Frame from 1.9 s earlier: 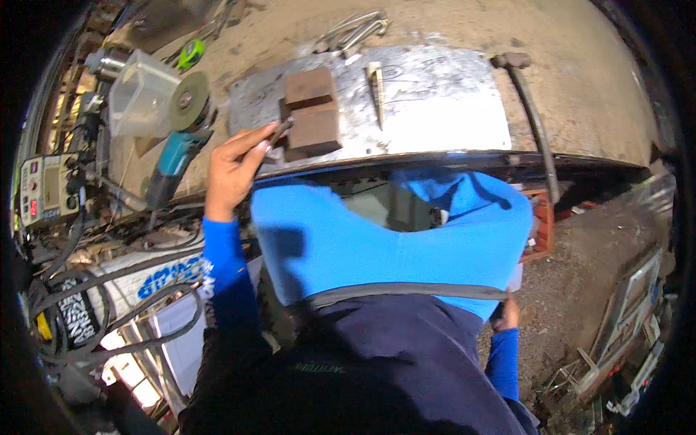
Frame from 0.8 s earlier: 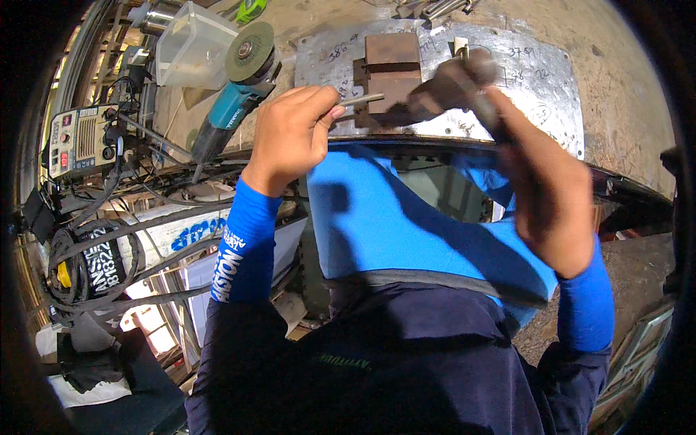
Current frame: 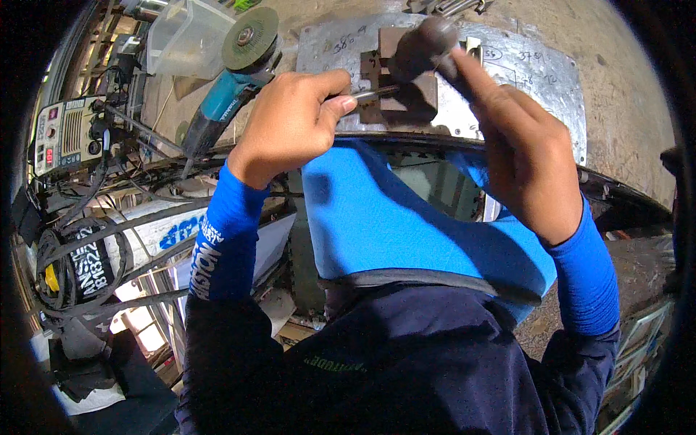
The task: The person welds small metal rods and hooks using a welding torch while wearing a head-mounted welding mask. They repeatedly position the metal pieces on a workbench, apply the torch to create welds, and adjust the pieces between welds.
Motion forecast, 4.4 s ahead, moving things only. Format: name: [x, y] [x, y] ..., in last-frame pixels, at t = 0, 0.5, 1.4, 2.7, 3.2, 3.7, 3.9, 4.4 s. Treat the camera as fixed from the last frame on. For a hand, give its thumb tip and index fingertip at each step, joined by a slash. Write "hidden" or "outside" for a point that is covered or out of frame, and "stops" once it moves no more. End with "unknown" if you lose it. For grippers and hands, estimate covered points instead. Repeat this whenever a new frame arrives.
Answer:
ball-peen hammer: [455, 72] [442, 81] [446, 75] [503, 73] [612, 136] [615, 161] [615, 161] [614, 133]
left hand: [347, 99]/[331, 99] [352, 100]/[327, 105] [356, 96]/[340, 98] [359, 96]/[344, 118] [360, 99]/[357, 98] [355, 99]/[362, 90] [356, 101]/[357, 99] [355, 93]/[332, 103]
right hand: [493, 124]/[455, 62] [482, 122]/[442, 68] [483, 118]/[451, 60] [515, 124]/[512, 63] [609, 135]/[611, 127] [637, 235]/[638, 231] [621, 252]/[628, 241] [611, 162]/[621, 153]

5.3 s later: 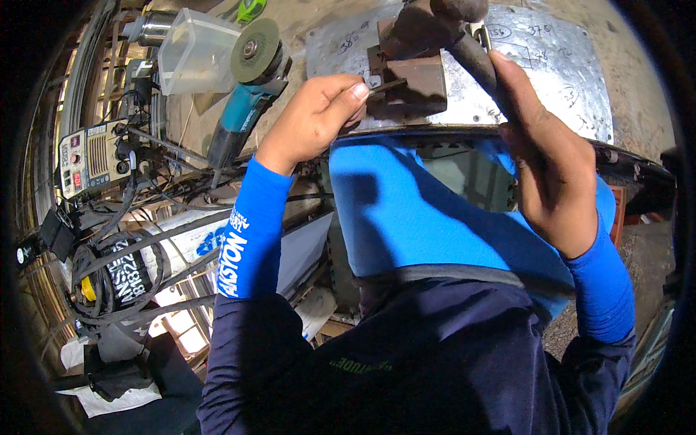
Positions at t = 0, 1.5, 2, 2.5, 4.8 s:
small bent metal rod: [384, 87] [373, 96] stops
ball-peen hammer: [476, 63] [637, 102] [465, 69] [450, 74] [628, 94]
left hand: [365, 90]/[348, 115] [363, 100]/[354, 100] [353, 100]/[346, 96] [352, 100]/[344, 97] [357, 104]/[372, 84]
right hand: [508, 137]/[475, 72] [635, 117]/[638, 103] [539, 154]/[490, 78] [530, 153]/[477, 75] [589, 286]/[580, 281]

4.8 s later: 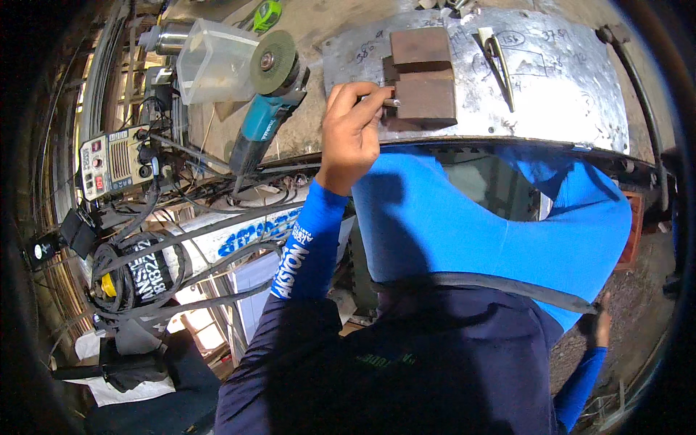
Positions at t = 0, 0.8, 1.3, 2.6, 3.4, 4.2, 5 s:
small bent metal rod: [390, 102] [395, 93] [401, 88] [400, 92] [401, 91] hidden [400, 94]
black TIG welding torch with pink nozzle: [588, 324] hidden [511, 103] [484, 104] [496, 101] [500, 119] [488, 105]

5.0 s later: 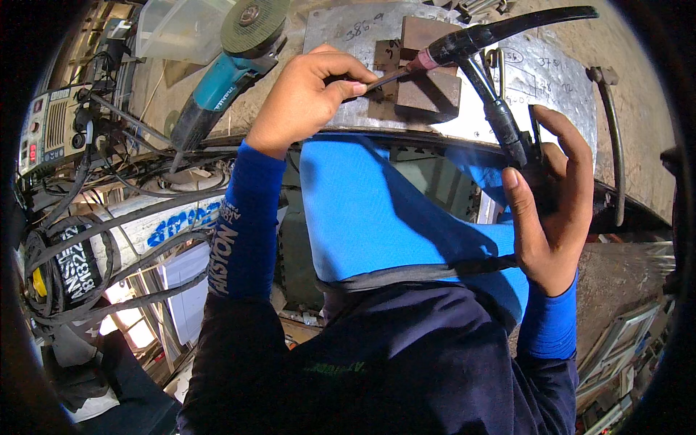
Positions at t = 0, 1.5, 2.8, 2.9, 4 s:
small bent metal rod: [385, 79] hidden [372, 87] [372, 87] [381, 79]
black TIG welding torch with pink nozzle: [495, 109] [511, 129] [501, 110] stops
left hand: [356, 89]/[364, 77] [366, 90]/[374, 82] [345, 91]/[350, 84] [346, 90]/[350, 83] [350, 89]/[365, 80]

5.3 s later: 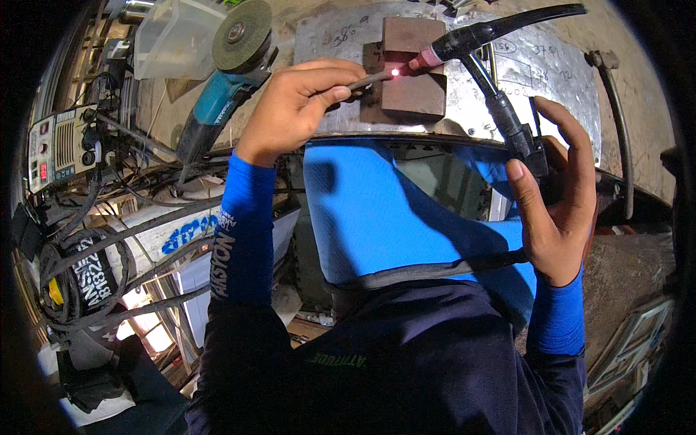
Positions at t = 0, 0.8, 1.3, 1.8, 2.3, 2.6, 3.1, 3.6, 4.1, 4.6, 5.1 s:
small bent metal rod: [372, 79] [369, 82] [372, 80] [378, 87] [379, 90] [386, 95] stops
ball-peen hammer: [621, 122] [621, 122] [621, 122] [621, 122] [610, 92] [615, 93] [463, 89] [490, 68] [465, 73] [462, 90] [473, 77]
black TIG welding torch with pink nozzle: [497, 103] [488, 114] [648, 210] [544, 302] hidden hidden hidden hidden hidden hidden hidden
left hand: [342, 91]/[358, 80] [346, 95]/[358, 85] [351, 100]/[356, 87] [360, 107]/[353, 108] [358, 104]/[339, 108] [361, 111]/[341, 114] [362, 111]/[336, 115] [358, 111]/[345, 117] [360, 121]/[349, 120] [366, 110]/[340, 124] [371, 111]/[341, 139]
right hand: [515, 164]/[544, 103] [504, 174]/[523, 112] [632, 242]/[644, 228] [547, 289]/[553, 285] [604, 96]/[614, 95] [616, 112]/[602, 106] [538, 146]/[484, 82] [531, 138]/[479, 74] [543, 142]/[480, 66] [523, 153]/[475, 93] [511, 149]/[479, 82]

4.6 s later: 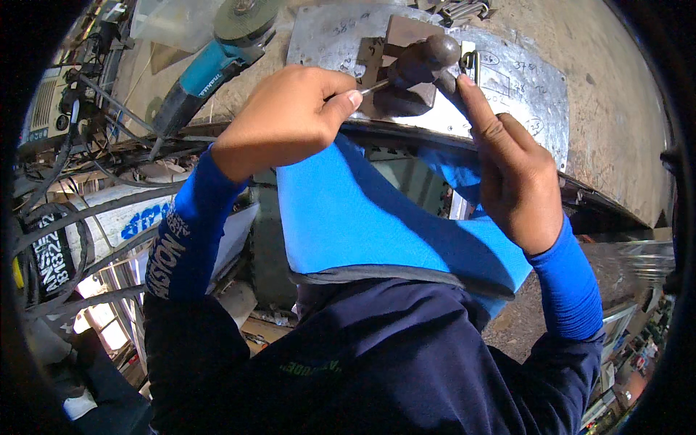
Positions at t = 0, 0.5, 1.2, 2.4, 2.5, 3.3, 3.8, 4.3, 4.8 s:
small bent metal rod: [374, 88] [376, 87] [371, 89] [394, 58] [460, 62] [518, 94] stops
ball-peen hammer: [449, 87] [461, 77] [590, 123] [585, 121] [584, 121] [596, 157] stops
left hand: [355, 97]/[327, 109] [361, 98]/[327, 123] [344, 99]/[332, 100] [372, 68]/[378, 54] [422, 55]/[431, 43] [484, 72]/[513, 58] [355, 213]/[359, 200] [242, 158]/[242, 158] [173, 143]/[173, 142]
right hand: [496, 149]/[460, 91] [486, 144]/[467, 82] [594, 137]/[599, 124] [582, 141]/[590, 126] [580, 143]/[591, 127] [511, 280]/[513, 277] [524, 278]/[527, 277] [540, 270]/[541, 265] [542, 278]/[546, 278]

